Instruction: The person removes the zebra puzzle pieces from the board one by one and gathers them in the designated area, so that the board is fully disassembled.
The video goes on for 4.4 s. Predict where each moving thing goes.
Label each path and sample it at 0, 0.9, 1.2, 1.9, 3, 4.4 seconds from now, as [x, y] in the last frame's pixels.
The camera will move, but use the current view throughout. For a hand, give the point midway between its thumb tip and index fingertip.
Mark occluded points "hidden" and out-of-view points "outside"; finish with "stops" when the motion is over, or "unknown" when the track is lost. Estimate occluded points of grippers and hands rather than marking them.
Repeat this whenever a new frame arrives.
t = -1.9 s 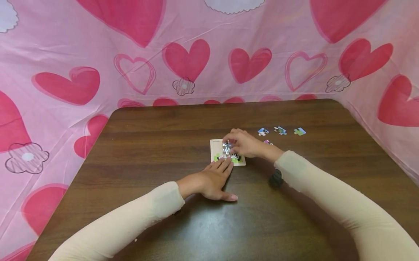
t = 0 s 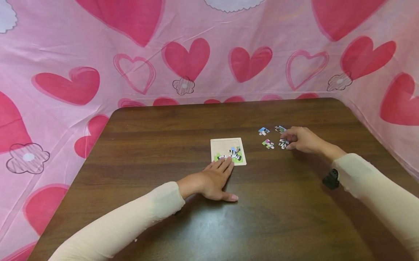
right hand: [286, 142] [251, 137] [244, 140] [230, 150] [233, 154] [233, 154]

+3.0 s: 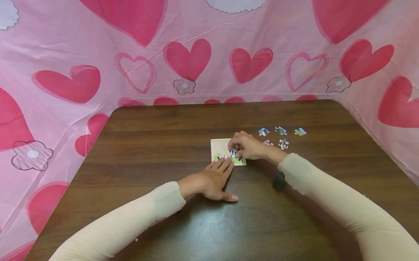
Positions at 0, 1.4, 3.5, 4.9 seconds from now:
blue and green zebra puzzle piece: [234, 152] [235, 150] [282, 138] hidden
right hand: [233, 155] [233, 154] [283, 140] [294, 139]

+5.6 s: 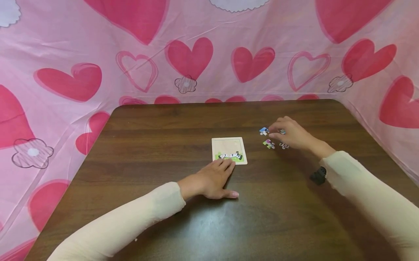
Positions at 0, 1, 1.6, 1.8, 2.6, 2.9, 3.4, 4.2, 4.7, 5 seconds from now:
green corner puzzle piece: [219, 157] [219, 157] [219, 157] [219, 157] [220, 154] [225, 147] [246, 147] [272, 158] stops
right hand: [270, 134] [230, 142] [219, 155] [219, 156] [220, 151] [225, 144] [246, 143] [274, 154] [257, 149] [236, 151]

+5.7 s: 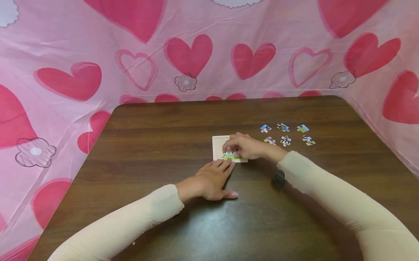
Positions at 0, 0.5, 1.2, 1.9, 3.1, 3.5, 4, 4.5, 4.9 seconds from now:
green edge puzzle piece with zebra belly: [229, 156] [229, 155] [232, 153] [267, 145] hidden hidden [285, 149] stops
right hand: [230, 156] [232, 156] [234, 152] [270, 144] [261, 146] [244, 149] [237, 156] stops

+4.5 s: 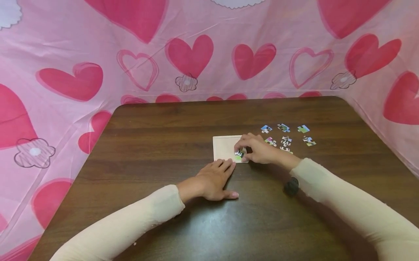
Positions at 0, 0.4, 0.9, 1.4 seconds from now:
green corner puzzle piece with stripes: [240, 155] [241, 154] [251, 150] [280, 147]
right hand: [239, 158] [238, 158] [250, 152] [279, 148]

